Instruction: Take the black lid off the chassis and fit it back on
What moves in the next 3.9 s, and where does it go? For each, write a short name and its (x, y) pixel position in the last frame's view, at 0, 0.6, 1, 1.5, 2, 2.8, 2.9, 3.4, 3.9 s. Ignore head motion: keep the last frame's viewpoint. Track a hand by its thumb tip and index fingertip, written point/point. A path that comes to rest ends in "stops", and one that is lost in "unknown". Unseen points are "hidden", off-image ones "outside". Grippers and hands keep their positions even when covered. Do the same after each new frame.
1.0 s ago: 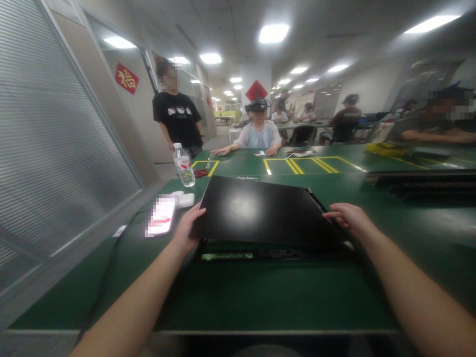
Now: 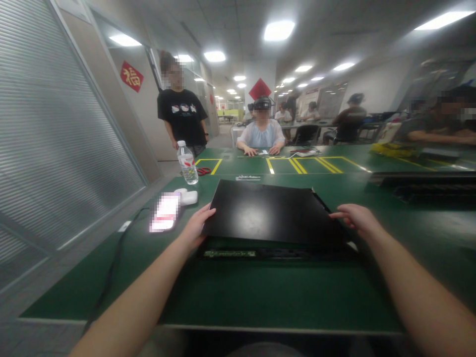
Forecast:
right hand: (337, 210)/(337, 208) (335, 211)/(335, 209) (334, 213)/(334, 211) (335, 213)/(333, 212) (334, 214)/(333, 213) stops

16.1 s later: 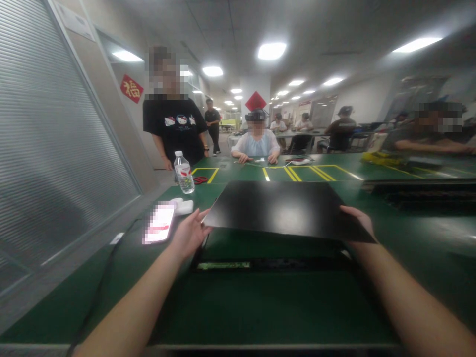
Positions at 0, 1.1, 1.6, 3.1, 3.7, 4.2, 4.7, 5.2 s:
flat black lid panel: (283, 208) (260, 215) (261, 218) (264, 221) (265, 222) stops
left hand: (203, 213)/(210, 210) (199, 221)/(199, 212) (204, 224)/(208, 207) (215, 227)/(215, 211) (216, 228)/(217, 214) (217, 222)/(217, 215) stops
right hand: (339, 211)/(336, 208) (327, 209)/(322, 205) (330, 207)/(323, 207) (337, 206)/(327, 210) (329, 207)/(324, 212) (324, 210)/(322, 215) stops

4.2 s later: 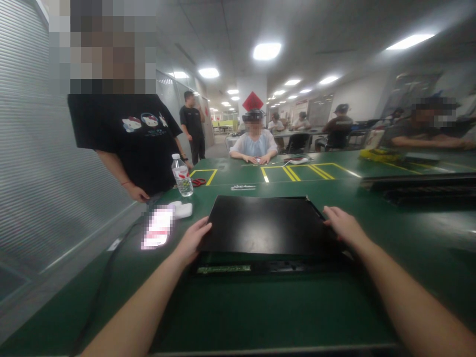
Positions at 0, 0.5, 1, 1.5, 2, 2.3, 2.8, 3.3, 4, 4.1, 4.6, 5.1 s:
left hand: (216, 225)/(216, 217) (215, 226)/(214, 218) (215, 226)/(213, 218) (215, 230)/(211, 225) (212, 234)/(212, 229) (212, 234)/(213, 229) (212, 234)/(213, 229) (208, 232)/(206, 223) (206, 229)/(210, 230) (205, 226)/(208, 223) (206, 224)/(204, 218) (210, 225)/(202, 216)
right hand: (323, 209)/(322, 214) (324, 210)/(323, 215) (325, 210)/(323, 215) (325, 211)/(323, 215) (326, 210)/(324, 215) (326, 211)/(324, 216) (326, 213)/(322, 216) (324, 217)/(322, 218) stops

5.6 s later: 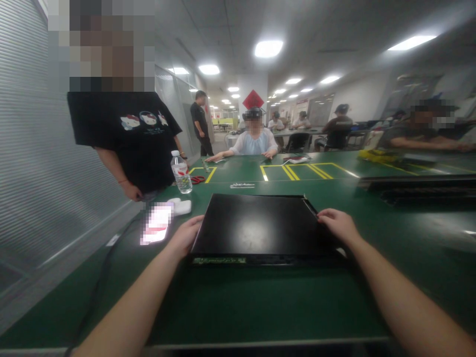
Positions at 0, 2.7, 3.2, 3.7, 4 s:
flat black lid panel: (262, 224) hidden (359, 199) (354, 201) (353, 203)
left hand: (209, 226)/(208, 216) (204, 234)/(207, 225) stops

